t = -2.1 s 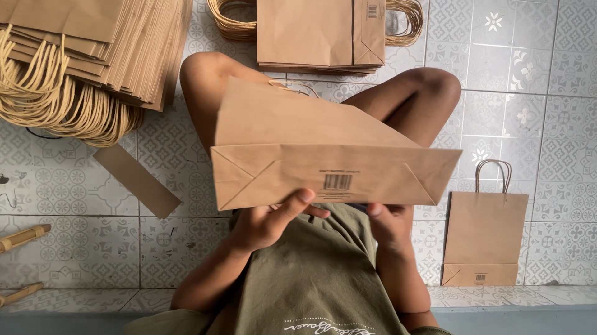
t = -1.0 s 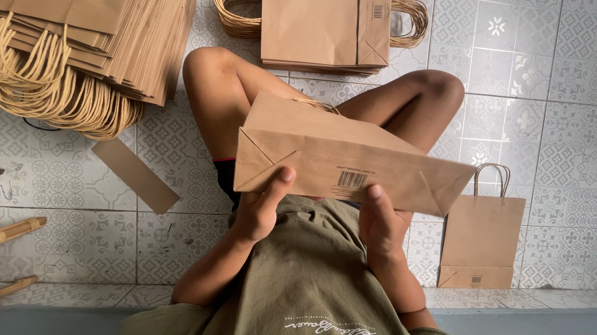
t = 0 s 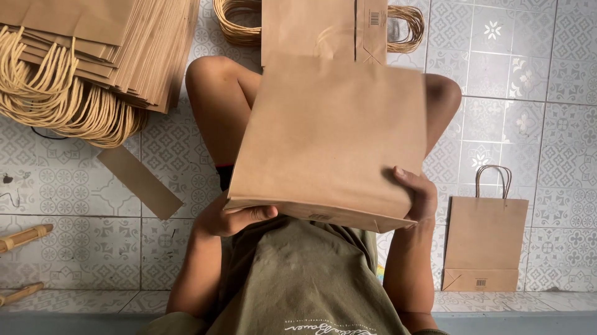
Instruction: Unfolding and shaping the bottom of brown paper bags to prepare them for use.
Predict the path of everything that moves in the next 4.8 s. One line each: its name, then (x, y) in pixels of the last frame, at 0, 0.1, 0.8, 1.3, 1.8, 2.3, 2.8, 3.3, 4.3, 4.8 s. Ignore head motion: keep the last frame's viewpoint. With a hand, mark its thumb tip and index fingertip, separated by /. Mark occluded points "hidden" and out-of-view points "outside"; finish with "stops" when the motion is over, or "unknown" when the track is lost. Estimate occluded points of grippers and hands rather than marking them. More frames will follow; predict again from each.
brown paper bag with handles: (331, 140) (344, 131) (336, 84) (284, 104) (300, 130) (324, 109) (339, 139) (333, 131) (337, 147) (337, 147)
left hand: (266, 213)/(276, 202) (270, 203)/(283, 187) (330, 232)/(336, 162) (231, 178)/(239, 160) (234, 152)/(235, 147) (255, 161)/(250, 144) (255, 148)/(251, 145) (265, 114)/(253, 86) (343, 180)/(342, 119) (301, 171)/(309, 125)
right hand: (402, 176)/(399, 155) (398, 182)/(401, 159) (321, 277)/(308, 177) (367, 160)/(398, 119) (400, 162)/(402, 134) (383, 166)/(392, 152) (395, 162)/(396, 153) (400, 168)/(401, 157) (327, 178)/(362, 108) (366, 166)/(380, 117)

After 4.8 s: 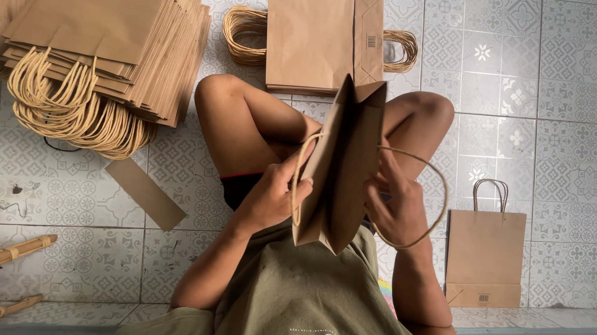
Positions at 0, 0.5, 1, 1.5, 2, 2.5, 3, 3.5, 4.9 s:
brown paper bag with handles: (340, 163) (341, 132) (360, 117) (363, 110) (368, 108) (299, 143) (342, 86) (329, 37) (329, 51)
left hand: (306, 185)/(314, 141) (303, 169)/(296, 106) (313, 149)/(322, 119) (288, 131)/(306, 82) (302, 171)/(311, 144) (245, 139)/(257, 123) (184, 82)/(204, 75) (225, 36)/(219, 18) (229, 36)/(221, 19)
right hand: (369, 182)/(382, 135) (376, 179)/(368, 153) (380, 152)/(382, 128) (412, 153)/(411, 155) (317, 202)/(336, 136) (377, 123)/(369, 113) (407, 90)/(418, 80) (387, 53)/(396, 35) (377, 66)/(389, 50)

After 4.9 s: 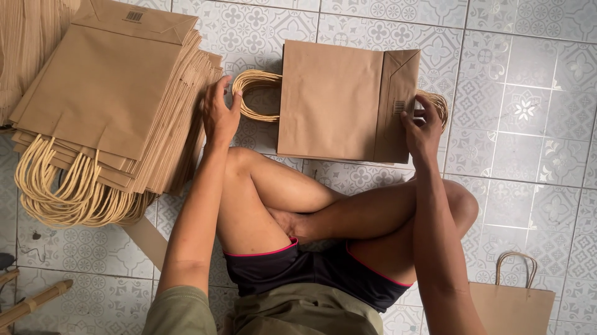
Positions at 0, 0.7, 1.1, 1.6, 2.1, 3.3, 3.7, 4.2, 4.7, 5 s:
brown paper bag with handles: (347, 102) (334, 104) (330, 104) (329, 102) (329, 106) (335, 104) stops
left hand: (240, 93)/(230, 77) (233, 86)/(242, 75) (272, 99)/(256, 99) (275, 102)/(264, 117) (288, 78)/(264, 102) (294, 66)/(285, 78) (294, 66)/(283, 79) (294, 73)/(285, 84) (297, 75)/(284, 90) (293, 75)/(275, 109)
right hand: (403, 114)/(419, 96) (362, 126)/(391, 91) (369, 115)/(403, 93) (370, 109)/(400, 96) (384, 92)/(392, 110) (393, 82)/(385, 115) (389, 84)/(386, 115) stops

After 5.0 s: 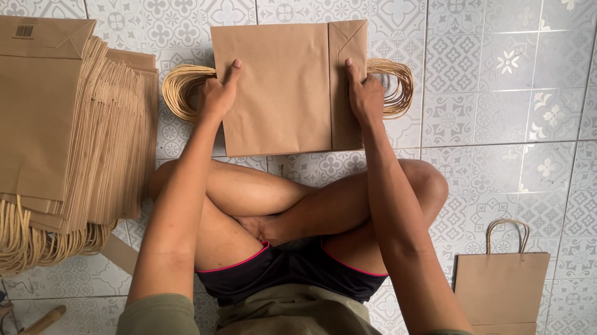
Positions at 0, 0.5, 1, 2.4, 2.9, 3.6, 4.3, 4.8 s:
brown paper bag with handles: (292, 88) (292, 89) (289, 91) (274, 100) (279, 90) (285, 96) (127, 168) (127, 168)
brown paper bag with handles: (34, 104) (34, 104) (34, 104) (34, 104) (34, 104) (34, 104) (34, 104) (5, 108)
left hand: (238, 62)/(229, 100) (233, 62)/(228, 102) (238, 61)/(235, 95) (215, 91)/(215, 107) (215, 77)/(216, 100) (233, 79)/(226, 94) outside outside
right hand: (347, 61)/(354, 93) (352, 62)/(358, 97) (355, 61)/(361, 91) (343, 77)/(346, 100) (347, 66)/(347, 91) (354, 68)/(355, 96) outside (81, 7)/outside

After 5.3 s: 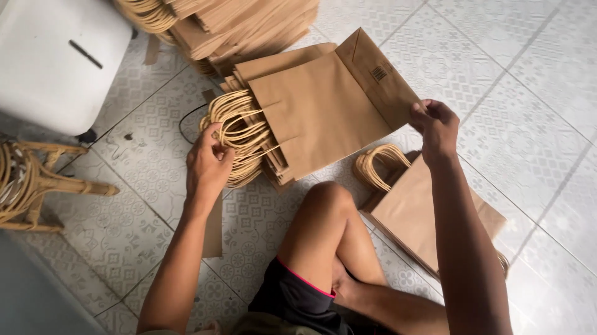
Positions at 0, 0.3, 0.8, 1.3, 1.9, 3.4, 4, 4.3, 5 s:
brown paper bag with handles: (331, 104) (451, 185) (450, 268) (431, 269) (414, 329) outside outside outside outside
left hand: (227, 151)/(221, 128) (270, 159)/(276, 133) (366, 188)/(366, 190) (358, 188)/(364, 185) (307, 231)/(310, 196) (298, 284)/(312, 236) (339, 280)/(338, 261) (340, 262)/(337, 259) (298, 308)/(325, 265)
right hand: (413, 104)/(418, 103) (503, 269)/(514, 252) outside/(478, 317) (471, 309)/(475, 297) outside outside outside outside outside

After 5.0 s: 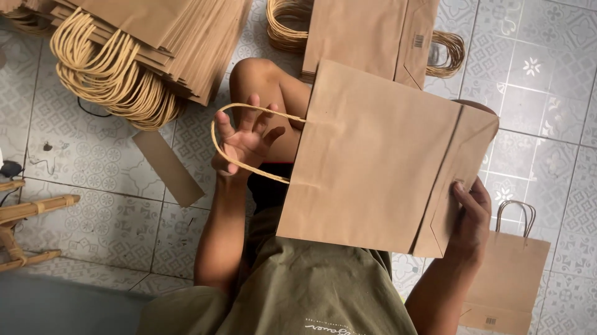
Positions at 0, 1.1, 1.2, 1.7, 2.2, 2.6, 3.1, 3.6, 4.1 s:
brown paper bag with handles: (381, 160) (381, 161) (381, 162) (368, 143) (341, 138) (327, 140) (329, 157) (344, 114) (328, 192)
left hand: (235, 171)/(224, 115) (233, 165)/(223, 122) (235, 165)/(224, 122) (284, 156)/(256, 95) (255, 144)/(234, 111) (239, 142)/(222, 110) (246, 133)/(231, 91) (190, 214)/(257, 142) (237, 228)/(246, 178)
right hand: (458, 189)/(455, 172) (458, 188)/(456, 168) (459, 188)/(456, 170) (434, 179)/(438, 163) (397, 192)/(416, 158) (393, 183)/(392, 170) (395, 177)/(403, 165) (432, 196)/(433, 177) (395, 255)/(396, 235)

